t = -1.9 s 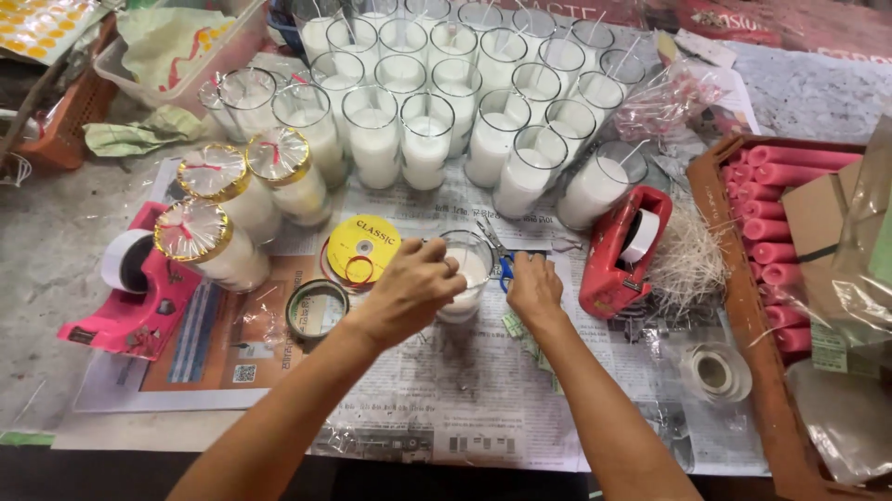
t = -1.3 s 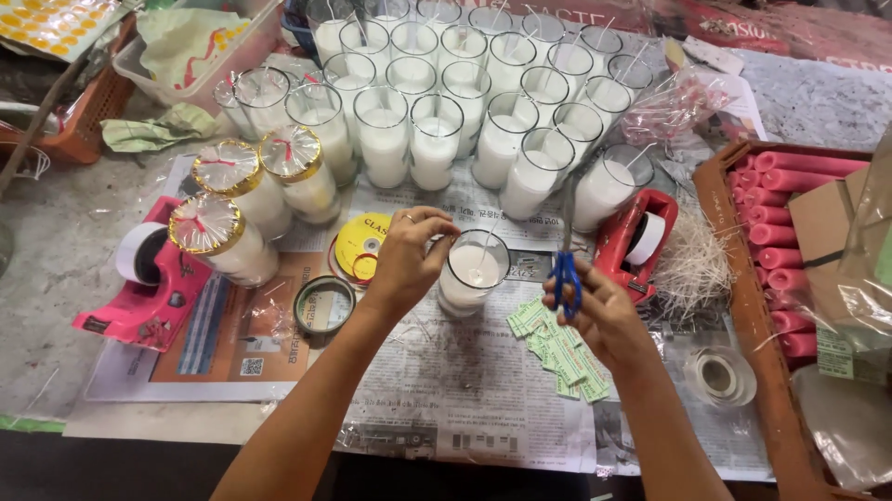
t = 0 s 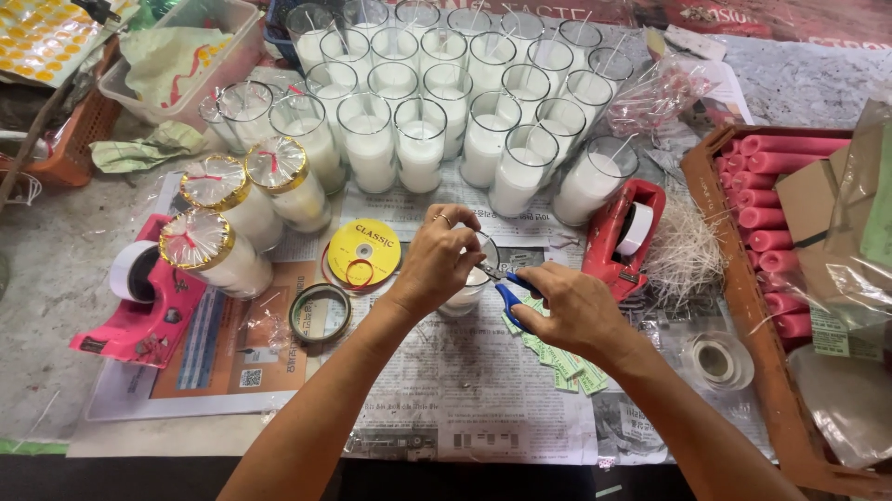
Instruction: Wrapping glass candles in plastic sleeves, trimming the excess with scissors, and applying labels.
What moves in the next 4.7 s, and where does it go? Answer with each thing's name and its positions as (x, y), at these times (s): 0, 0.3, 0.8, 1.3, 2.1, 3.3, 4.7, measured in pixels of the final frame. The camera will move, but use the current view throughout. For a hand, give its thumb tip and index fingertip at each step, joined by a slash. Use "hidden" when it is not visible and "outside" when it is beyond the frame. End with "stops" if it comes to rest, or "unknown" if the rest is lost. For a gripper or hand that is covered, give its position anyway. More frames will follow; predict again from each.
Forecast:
blue-handled scissors: (507, 288) (508, 282) hidden (501, 255) (471, 263) stops
small metal tool: (563, 244) (563, 244) (563, 244) (563, 244) (563, 244) (527, 259) (550, 290)
left hand: (480, 253)/(471, 257) (481, 253)/(473, 258) (472, 229)/(458, 231) (294, 392)/(292, 397) (276, 413)/(267, 421) (252, 409)/(239, 387) (489, 318)/(454, 254)
right hand: (514, 307)/(516, 274) (513, 307)/(514, 273) (540, 294)/(540, 262) (520, 271)/(527, 270) (521, 268)/(509, 265) (530, 268)/(531, 263) (553, 297)/(550, 288)

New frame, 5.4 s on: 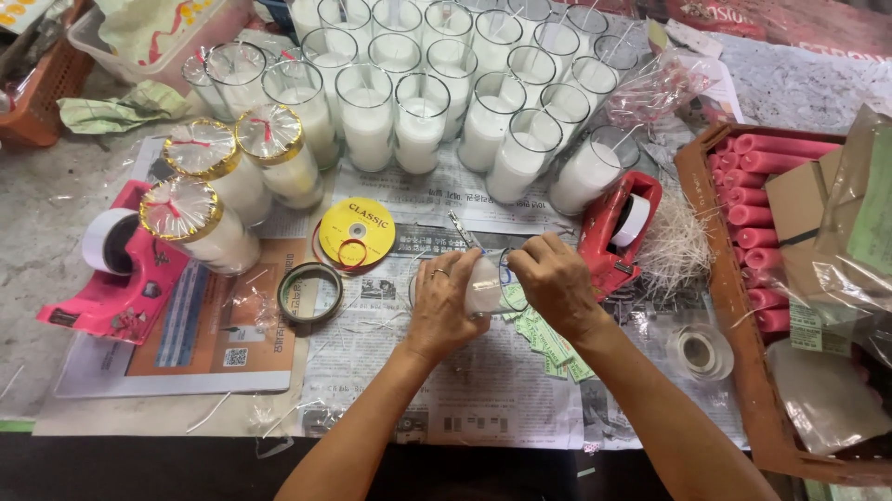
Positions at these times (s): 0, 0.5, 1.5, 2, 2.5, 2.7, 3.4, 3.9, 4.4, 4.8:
white candle in clear glass: (474, 284) (475, 285) (463, 275) (435, 280) (451, 274) stops
small metal tool: (507, 264) (528, 255) (579, 233) (532, 238) (539, 249) (560, 232) stops
green paper label: hidden hidden hidden hidden hidden hidden (553, 343) (547, 344) (536, 345) (517, 335)
left hand: (482, 318)/(478, 251) (482, 317)/(478, 251) (477, 306)/(445, 246) (445, 281)/(409, 240) (468, 321)/(436, 245) (427, 324)/(410, 273) (406, 331)/(410, 317) (412, 345)/(418, 329) (515, 361)/(506, 318) (511, 338)/(509, 334)
right hand: (515, 255)/(519, 267) (518, 261)/(520, 272) (589, 254)/(588, 239) (525, 251)/(530, 239) (537, 259)/(536, 245) (559, 294)/(553, 283) (590, 358)/(586, 347) (548, 356)/(563, 348) (548, 358)/(546, 353) (534, 348)/(536, 333)

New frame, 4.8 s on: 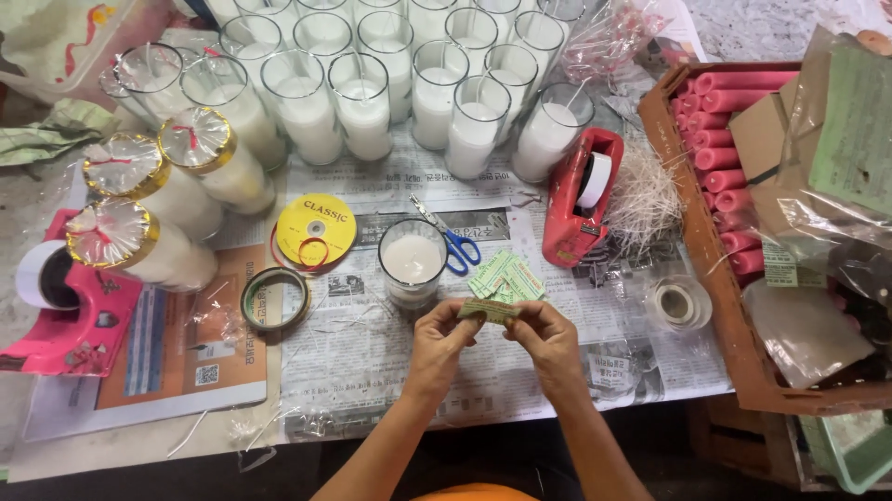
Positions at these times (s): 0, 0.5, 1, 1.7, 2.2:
white candle in clear glass: (413, 263) (412, 262) (412, 273) (431, 267) (429, 268)
green paper label: (489, 310) (526, 307) (503, 315) (440, 304) (438, 305)
left hand: (483, 314)/(481, 311) (438, 298)/(375, 255) (408, 298)/(426, 265) (431, 305)/(431, 256) (449, 313)/(430, 261)
right hand: (510, 321)/(511, 306) (541, 319)/(545, 316) (526, 317)/(524, 317) (460, 301)/(465, 303) (459, 303)/(464, 304)

